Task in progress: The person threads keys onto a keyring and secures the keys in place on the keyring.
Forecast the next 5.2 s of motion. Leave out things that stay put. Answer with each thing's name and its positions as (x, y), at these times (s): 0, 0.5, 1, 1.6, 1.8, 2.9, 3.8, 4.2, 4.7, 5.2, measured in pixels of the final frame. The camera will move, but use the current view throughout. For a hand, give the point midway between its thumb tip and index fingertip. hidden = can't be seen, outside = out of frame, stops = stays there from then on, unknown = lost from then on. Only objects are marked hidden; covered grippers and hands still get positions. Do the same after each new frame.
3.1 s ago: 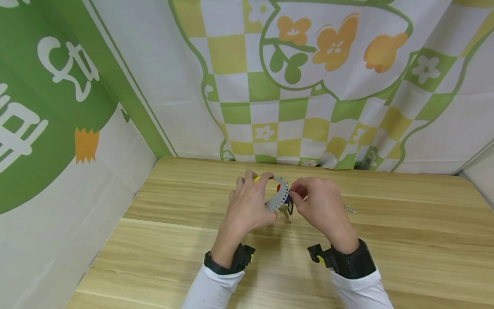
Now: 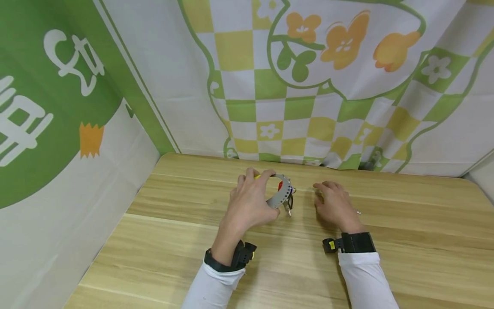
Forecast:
key with yellow tag: (322, 197) (321, 198) (321, 200) hidden hidden (321, 199) (314, 198) (311, 198) (304, 197) (301, 197)
right hand: (307, 190) (307, 194) (308, 198) (310, 199) (311, 199) (310, 186) (306, 183) (304, 184) (299, 183) (298, 185)

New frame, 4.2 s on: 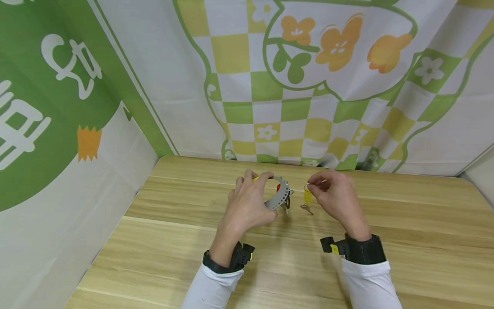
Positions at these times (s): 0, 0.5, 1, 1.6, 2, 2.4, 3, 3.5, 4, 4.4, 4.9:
key with yellow tag: (307, 198) (300, 197) (298, 197) (299, 200) (298, 196) (302, 198) (301, 199) (299, 201) (294, 205) (290, 204) (288, 205)
right hand: (301, 184) (296, 184) (294, 186) (293, 185) (294, 183) (295, 182) (296, 183) (294, 186) (290, 189) (286, 191) (285, 192)

